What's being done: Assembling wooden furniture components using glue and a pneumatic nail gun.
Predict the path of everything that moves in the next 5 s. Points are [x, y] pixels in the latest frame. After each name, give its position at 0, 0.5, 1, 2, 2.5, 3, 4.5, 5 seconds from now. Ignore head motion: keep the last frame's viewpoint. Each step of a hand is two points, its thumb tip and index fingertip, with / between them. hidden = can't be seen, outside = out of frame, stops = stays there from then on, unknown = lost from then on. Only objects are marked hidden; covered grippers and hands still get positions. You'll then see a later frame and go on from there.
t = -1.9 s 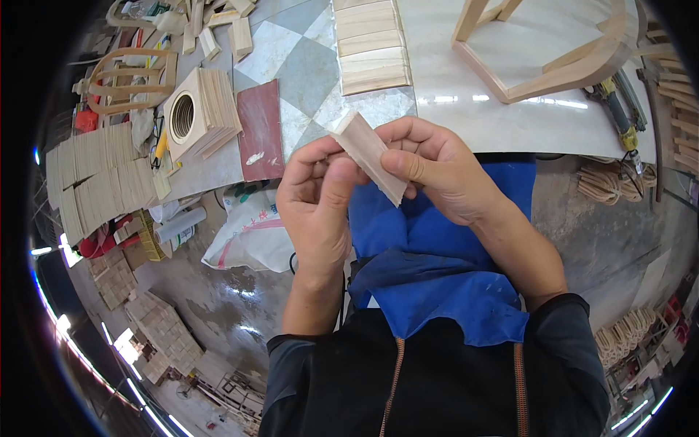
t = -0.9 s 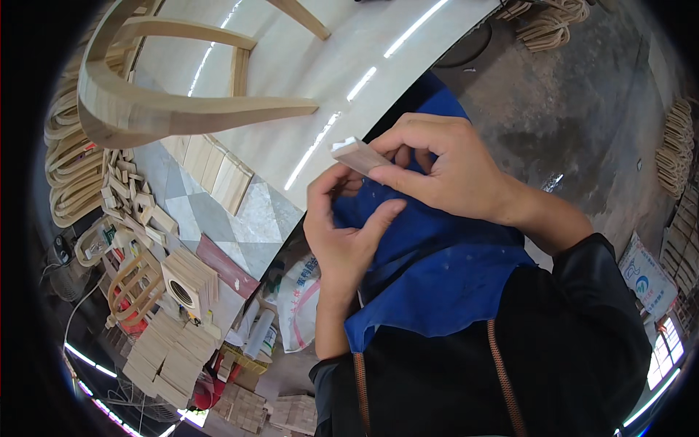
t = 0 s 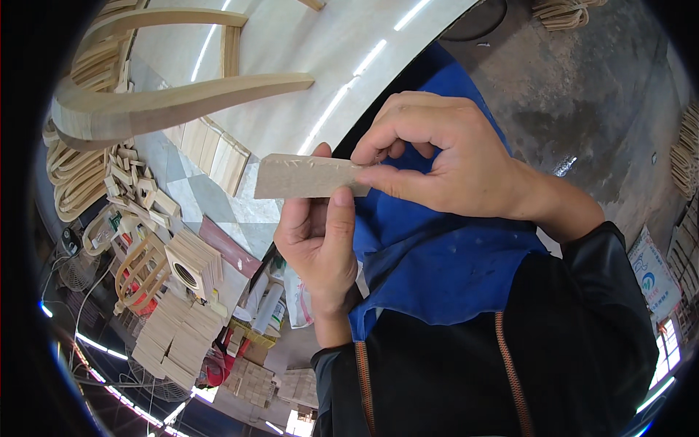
short wooden slat with angled ends: [311, 177] [320, 182] [333, 183] [327, 179] [346, 199] [331, 188] [350, 192] [340, 196]
left hand: [343, 193]/[317, 154] [349, 198]/[330, 168] [355, 202]/[337, 172] [352, 206]/[340, 182] [356, 225]/[349, 201] [352, 217]/[342, 200] [356, 218]/[351, 197] [350, 223]/[348, 193]
right hand: [375, 175]/[365, 161] [368, 173]/[372, 165] [359, 181]/[355, 170] [349, 172]/[349, 170] [375, 181]/[372, 187] [359, 193]/[359, 181] [361, 167]/[368, 169] [352, 207]/[360, 190]

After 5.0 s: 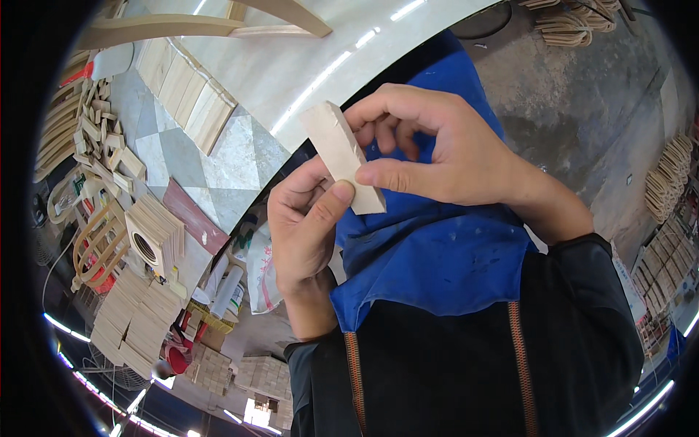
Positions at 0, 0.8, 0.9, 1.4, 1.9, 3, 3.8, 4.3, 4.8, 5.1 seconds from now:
short wooden slat with angled ends: [343, 157] [350, 166] [343, 163] [400, 71] outside [334, 18] outside [356, 2] [353, 2] [339, 9]
left hand: [348, 192]/[349, 158] [345, 195]/[362, 157] [347, 193]/[362, 155] [367, 124]/[366, 101] [317, 56]/[272, 29] [338, 42]/[321, 11] [331, 46]/[300, 7] [339, 41]/outside [339, 42]/[316, 3] [336, 40]/[325, 3]
right hand: [360, 169]/[368, 152] [379, 120]/[378, 140] [389, 124]/[383, 133] [408, 101]/[391, 81] outside outside outside outside outside outside

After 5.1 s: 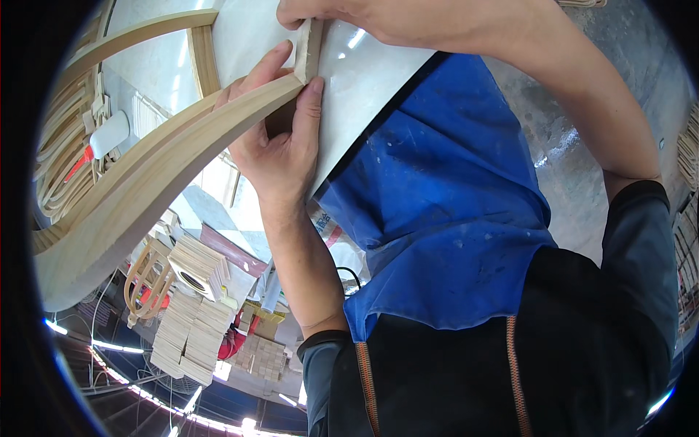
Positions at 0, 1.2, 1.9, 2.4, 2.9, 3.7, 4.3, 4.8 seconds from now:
short wooden slat with angled ends: [309, 46] [301, 51] [300, 65] [297, 28] [306, 23] [298, 33] stops
yellow pneumatic nail gun: hidden hidden hidden hidden outside [447, 79] [443, 72] [436, 67]
left hand: [318, 81]/[289, 50] [316, 90]/[289, 57] [309, 93]/[278, 65] [308, 86]/[285, 58] [316, 76]/[298, 50] [309, 80]/[288, 53] [308, 86]/[286, 57] [313, 87]/[292, 58]

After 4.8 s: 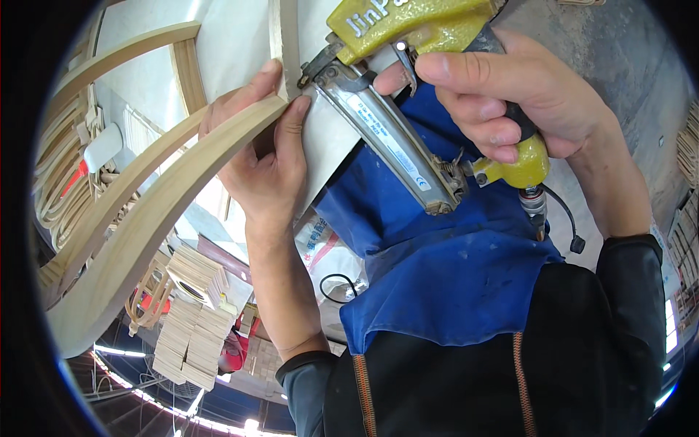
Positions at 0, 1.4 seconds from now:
short wooden slat with angled ends: [284, 44] [292, 56]
yellow pneumatic nail gun: [431, 79] [509, 32]
right hand: [413, 62]/[386, 95] [501, 93]/[472, 41]

